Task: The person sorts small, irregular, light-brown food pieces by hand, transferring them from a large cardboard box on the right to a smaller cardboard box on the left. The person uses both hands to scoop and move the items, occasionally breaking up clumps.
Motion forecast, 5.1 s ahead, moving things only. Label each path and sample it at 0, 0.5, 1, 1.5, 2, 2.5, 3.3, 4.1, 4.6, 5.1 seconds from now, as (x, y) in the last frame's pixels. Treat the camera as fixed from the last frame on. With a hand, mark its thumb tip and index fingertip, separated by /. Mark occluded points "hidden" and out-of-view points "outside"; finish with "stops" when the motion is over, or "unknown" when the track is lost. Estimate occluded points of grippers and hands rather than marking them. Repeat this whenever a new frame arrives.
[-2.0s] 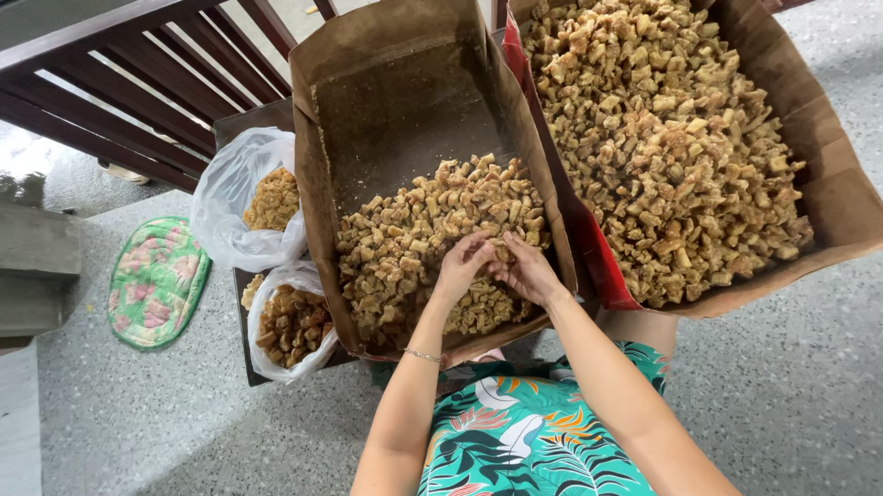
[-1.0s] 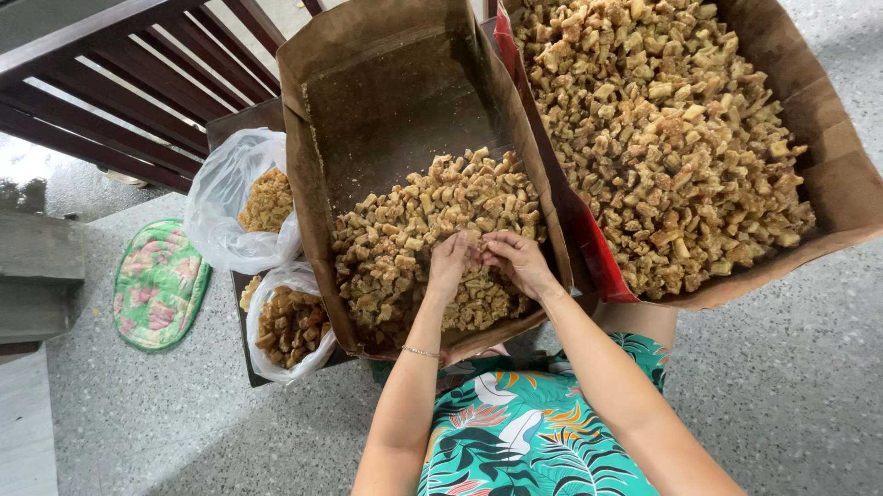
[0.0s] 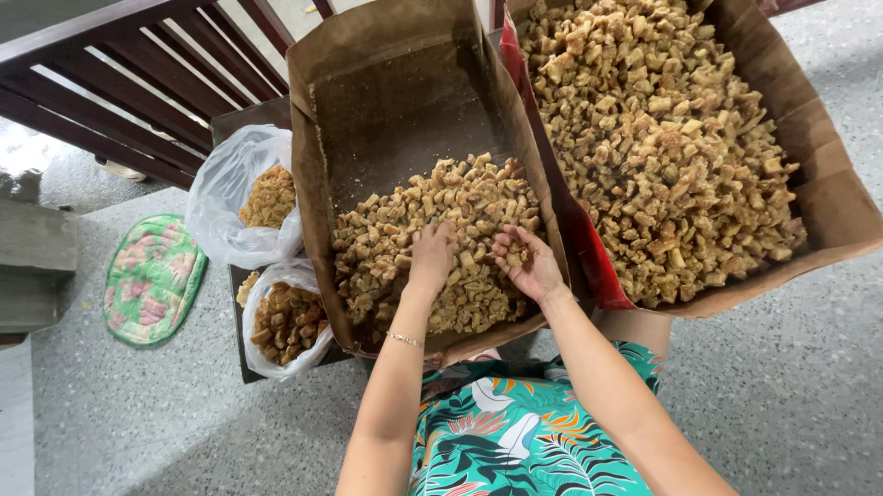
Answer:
left hand: (453, 245)/(451, 229) (483, 242)/(485, 218) (483, 245)/(486, 223) (488, 236)/(481, 234) (495, 241)/(494, 224) (468, 251)/(479, 241) (443, 222)/(447, 208) (476, 242)/(482, 232) (476, 238)/(482, 229) (499, 232)/(500, 224)
right hand: (523, 229)/(507, 228) (521, 227)/(497, 227) (518, 225)/(491, 225) (502, 236)/(484, 235) (524, 220)/(496, 223) (548, 215)/(524, 225) (535, 221)/(519, 223) (517, 226)/(496, 224) (518, 230)/(511, 224) (536, 219)/(507, 220)

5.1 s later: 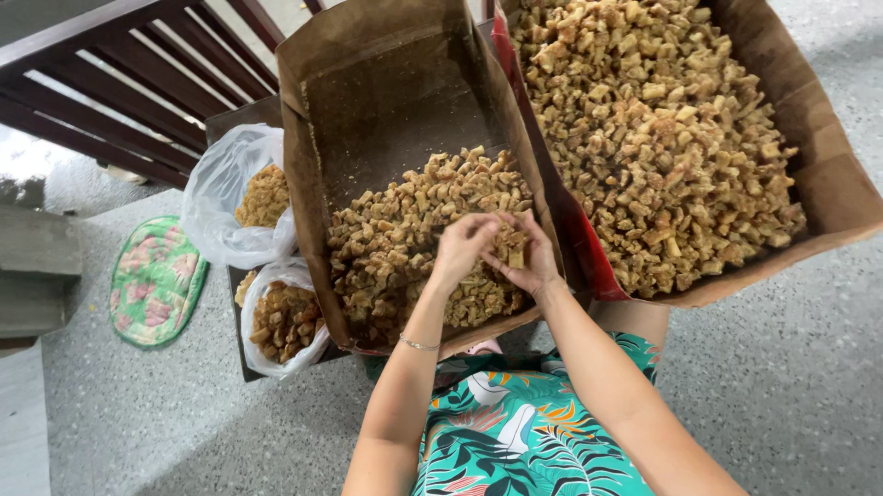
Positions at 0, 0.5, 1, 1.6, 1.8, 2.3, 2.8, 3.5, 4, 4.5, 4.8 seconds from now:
handful of light-brown food pieces: (509, 245) (499, 245) (496, 255) (510, 240) (513, 239) (511, 242) (509, 243) (533, 226) hidden hidden hidden
handful of light-brown food pieces: hidden hidden hidden hidden hidden hidden hidden (442, 243) (465, 235) (473, 243) (472, 243)
left hand: (493, 228)/(494, 220) (473, 221)/(479, 216) (482, 228)/(482, 227) (412, 241)/(431, 214) (389, 275)/(404, 248) (429, 225)/(446, 220) (494, 231)/(495, 211) (435, 235)/(442, 223) (453, 230)/(459, 214) (459, 237)/(460, 227) (461, 235)/(460, 224)
right hand: (530, 213)/(501, 215) (516, 220)/(494, 223) (497, 232)/(485, 228) (524, 214)/(507, 214) (530, 213)/(510, 213) (524, 219)/(505, 215) (535, 211)/(498, 212) (534, 210)/(529, 194) (535, 173)/(531, 165) (484, 241)/(483, 230) (478, 247)/(473, 242)

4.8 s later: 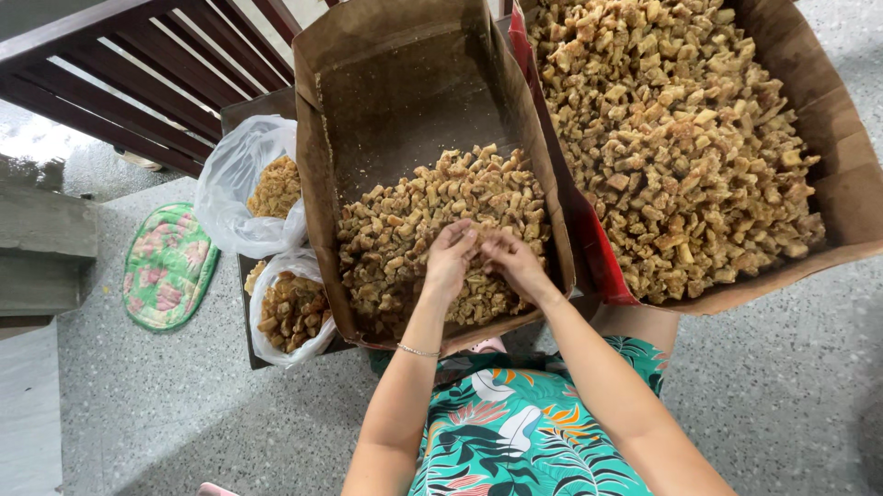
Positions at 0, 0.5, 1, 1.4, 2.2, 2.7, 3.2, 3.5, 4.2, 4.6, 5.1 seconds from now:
handful of light-brown food pieces: (480, 241) (488, 244) (509, 247) (524, 245) (499, 248) (518, 243) (523, 240) (505, 245) (509, 250) (515, 244) (528, 239)
left hand: (469, 232)/(469, 222) (480, 237)/(482, 226) (460, 217)/(463, 205) (433, 249)/(418, 228) (485, 231)/(484, 209) (427, 256)/(437, 234) (423, 237)/(435, 227) (470, 231)/(483, 227) (485, 231)/(479, 200) (453, 234)/(455, 199) (468, 271)/(460, 239)
right hand: (486, 245)/(482, 240) (494, 241)/(485, 245) (522, 219)/(498, 224) (544, 214)/(518, 217) (521, 216)/(492, 222) (534, 214)/(517, 219) (542, 212)/(522, 215) (531, 218)/(498, 218) (536, 214)/(496, 214) (539, 215)/(503, 213) (547, 213)/(530, 208)

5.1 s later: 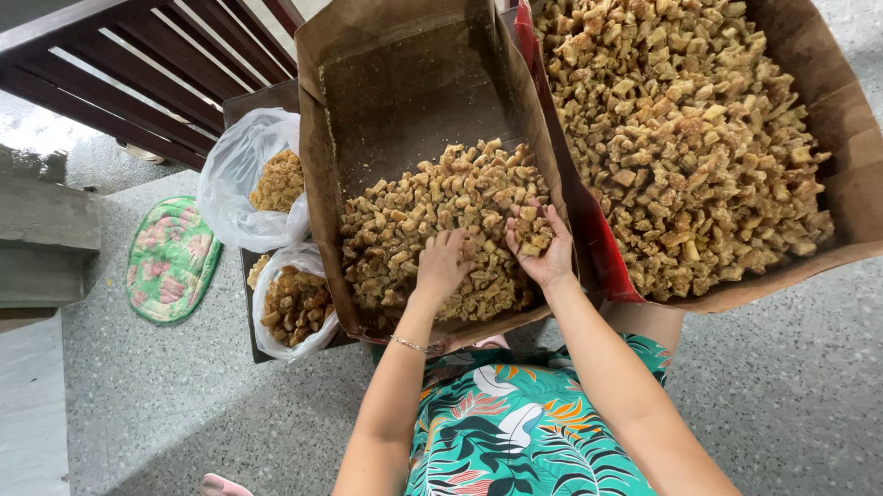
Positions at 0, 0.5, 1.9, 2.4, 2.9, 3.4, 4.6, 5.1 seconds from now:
handful of light-brown food pieces: (531, 233) (524, 230) (524, 232) (711, 137) hidden hidden hidden hidden
handful of light-brown food pieces: hidden hidden hidden hidden hidden (439, 222) (485, 237) (505, 233)
left hand: (470, 265)/(463, 233) (439, 223)/(449, 213) (465, 228)/(460, 205) (474, 256)/(450, 221) (539, 280)/(534, 229) (448, 231)/(448, 217) (454, 219)/(460, 201) (495, 221)/(501, 200)
right hand: (550, 207)/(534, 202) (550, 204)/(521, 197) (545, 204)/(518, 198) (742, 91)/(740, 89) (599, 176)/(602, 164) (526, 218)/(515, 213) (511, 228)/(498, 210) (526, 214)/(492, 211)

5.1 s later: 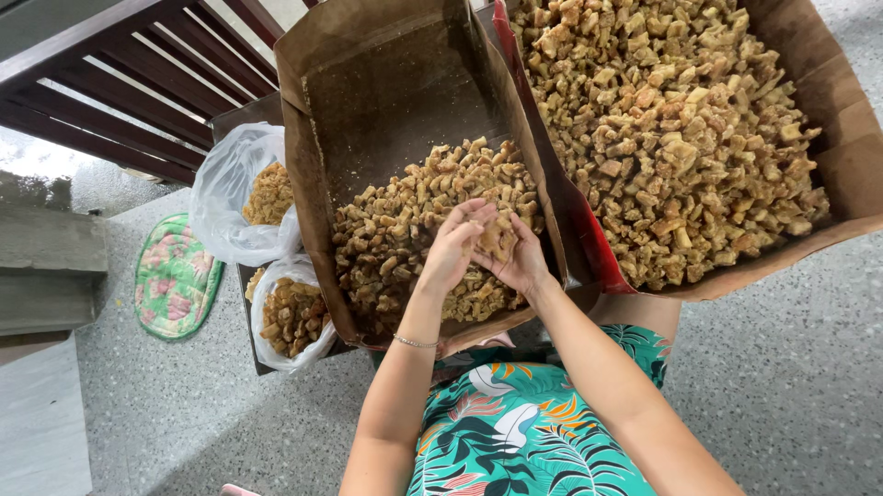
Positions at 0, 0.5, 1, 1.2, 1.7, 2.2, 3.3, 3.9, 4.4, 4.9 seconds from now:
handful of light-brown food pieces: (494, 236) (492, 241) (486, 241) (488, 243) (488, 238) (494, 237) (505, 243) (508, 235) (516, 237) (500, 242)
left hand: (481, 225)/(487, 203) (496, 242)/(483, 227) (473, 227)/(479, 224) (476, 230)/(476, 223) (468, 223)/(475, 218) (463, 217)/(473, 205) (489, 236)/(497, 207) (425, 231)/(428, 210) (455, 233)/(450, 215) (491, 251)/(495, 212)
right hand: (514, 214)/(481, 214) (506, 217)/(485, 212) (501, 220)/(485, 222) (494, 226)/(482, 225) (503, 224)/(483, 219) (522, 208)/(487, 211) (541, 210)/(488, 215) (521, 209)/(502, 207) (532, 207)/(513, 210) (518, 215)/(491, 217)

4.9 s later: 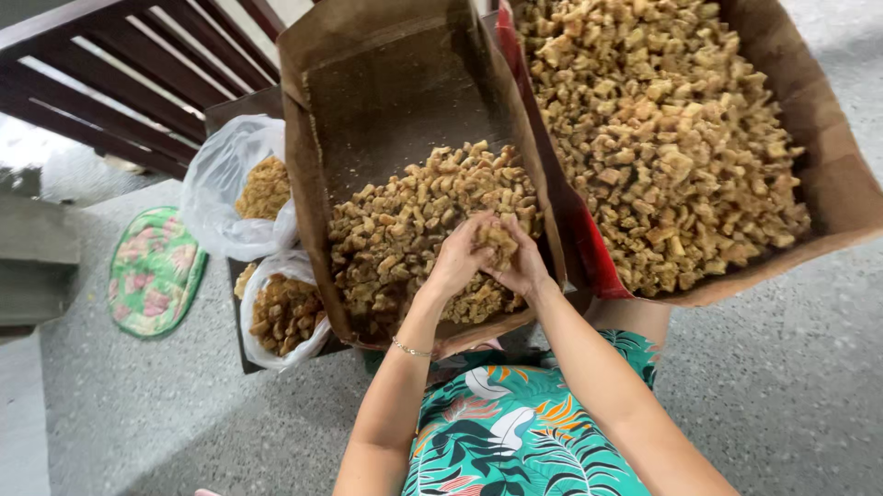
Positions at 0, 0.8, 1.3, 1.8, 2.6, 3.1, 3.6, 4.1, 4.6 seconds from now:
handful of light-brown food pieces: (497, 244) (482, 256) (485, 245) (506, 240) (502, 239) (500, 243) (669, 140) hidden hidden
handful of light-brown food pieces: hidden hidden hidden hidden hidden hidden hidden (410, 256) (479, 245)
left hand: (489, 252)/(493, 213) (469, 240)/(466, 223) (452, 229)/(456, 217) (455, 267)/(457, 254) (442, 248)/(449, 234) (421, 254)/(417, 226) (405, 283)/(395, 257) (413, 256)/(409, 250) (460, 233)/(465, 224)
right hand: (514, 217)/(487, 220) (486, 232)/(473, 224) (504, 219)/(480, 223) (523, 214)/(503, 214) (522, 215)/(496, 212) (517, 216)/(495, 215) (673, 114)/(664, 115) (533, 180)/(525, 186) (501, 222)/(473, 225)

